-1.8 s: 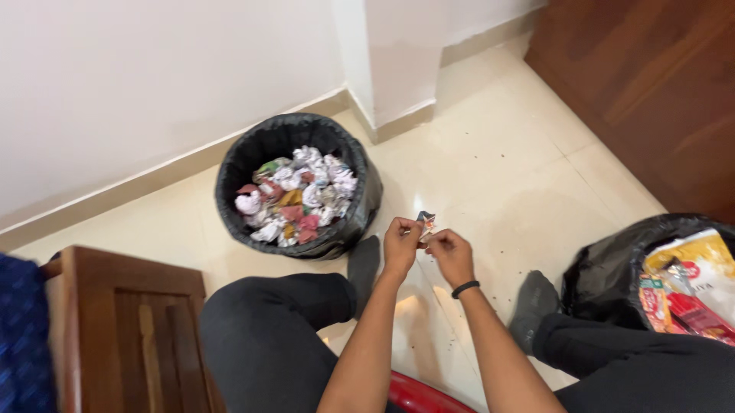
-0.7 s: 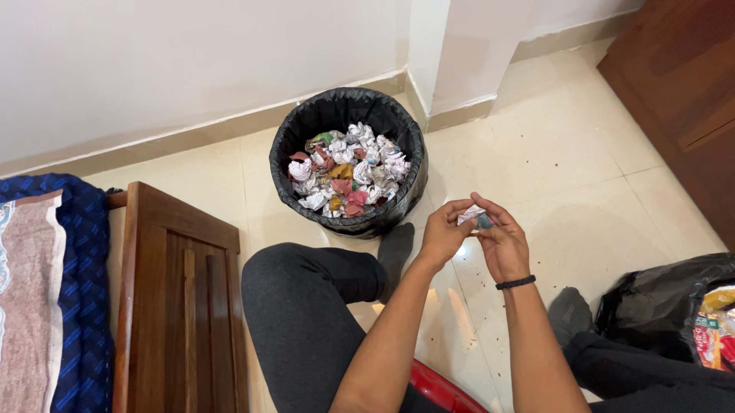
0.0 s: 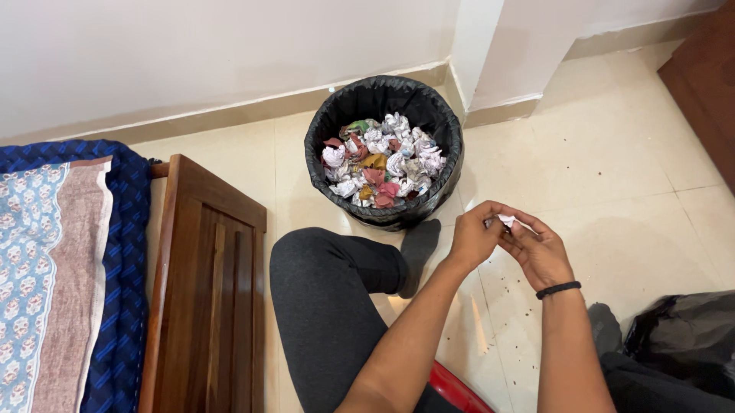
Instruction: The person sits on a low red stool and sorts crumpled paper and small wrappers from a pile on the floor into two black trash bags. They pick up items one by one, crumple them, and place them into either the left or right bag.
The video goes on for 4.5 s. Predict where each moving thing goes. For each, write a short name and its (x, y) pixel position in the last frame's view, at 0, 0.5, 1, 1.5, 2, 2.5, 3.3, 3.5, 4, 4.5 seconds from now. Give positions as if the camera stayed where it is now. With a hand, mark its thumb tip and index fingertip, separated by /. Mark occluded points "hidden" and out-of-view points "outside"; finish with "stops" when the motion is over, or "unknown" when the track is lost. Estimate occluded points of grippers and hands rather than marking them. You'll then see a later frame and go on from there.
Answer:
crumpled printed paper scrap with blue and pink patches: (505, 221) (510, 225) (497, 223) (422, 150) (531, 146) stops
black-lined bin of crumpled paper: (385, 151) (385, 151) (385, 151) (385, 151) (391, 150) (479, 134) (495, 135) stops
black-lined bin of plastic wrappers: (691, 343) (691, 343) (691, 343) (691, 343) (691, 343) (691, 343) (691, 343) outside outside outside
left hand: (496, 223)/(508, 215) (501, 225)/(513, 216) (500, 207)/(502, 220) (418, 121)/(402, 121) (361, 194)/(328, 189) (428, 175)/(402, 159) (610, 309)/(602, 303) (710, 384)/(697, 349) (733, 301)/(716, 274) (532, 260)/(526, 256)
right hand: (515, 223)/(509, 213) (513, 232)/(521, 222) (497, 238)/(502, 247) (482, 233)/(482, 235) (431, 193)/(434, 205) (505, 193)/(506, 205) outside outside outside (652, 249)/(662, 248)

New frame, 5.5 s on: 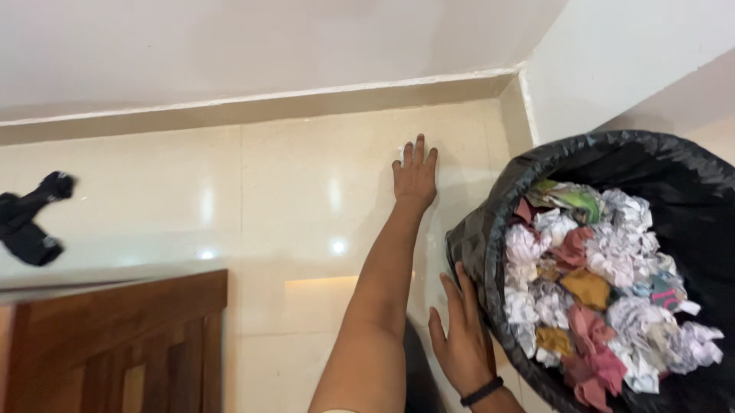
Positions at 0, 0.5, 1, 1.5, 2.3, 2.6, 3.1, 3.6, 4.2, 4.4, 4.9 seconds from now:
crumpled white paper ball: (408, 150) (470, 250) (565, 401) outside outside outside outside outside outside outside outside
left hand: (425, 171)/(431, 147) (425, 226)/(426, 223) (535, 355)/(534, 338) outside outside outside outside outside outside outside outside
right hand: (434, 311)/(446, 274) (448, 333)/(449, 299) outside/(576, 394) outside outside outside outside outside outside outside outside/(734, 377)

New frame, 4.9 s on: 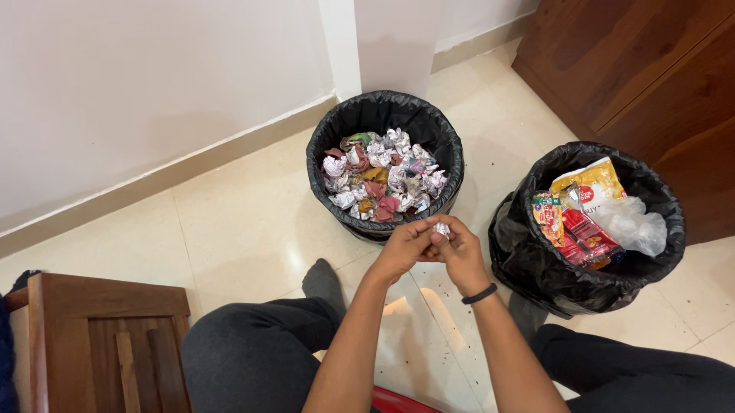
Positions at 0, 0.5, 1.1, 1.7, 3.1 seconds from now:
crumpled white paper ball: (441, 232) (452, 228) (387, 207) hidden hidden
left hand: (438, 231)/(447, 223) (446, 242)/(448, 221) (388, 211)/(376, 191) (420, 210)/(422, 203) (436, 210)/(437, 198)
right hand: (432, 232)/(430, 219) (451, 223)/(445, 215) (435, 229)/(429, 233) (458, 231)/(451, 236) (499, 238)/(456, 240)

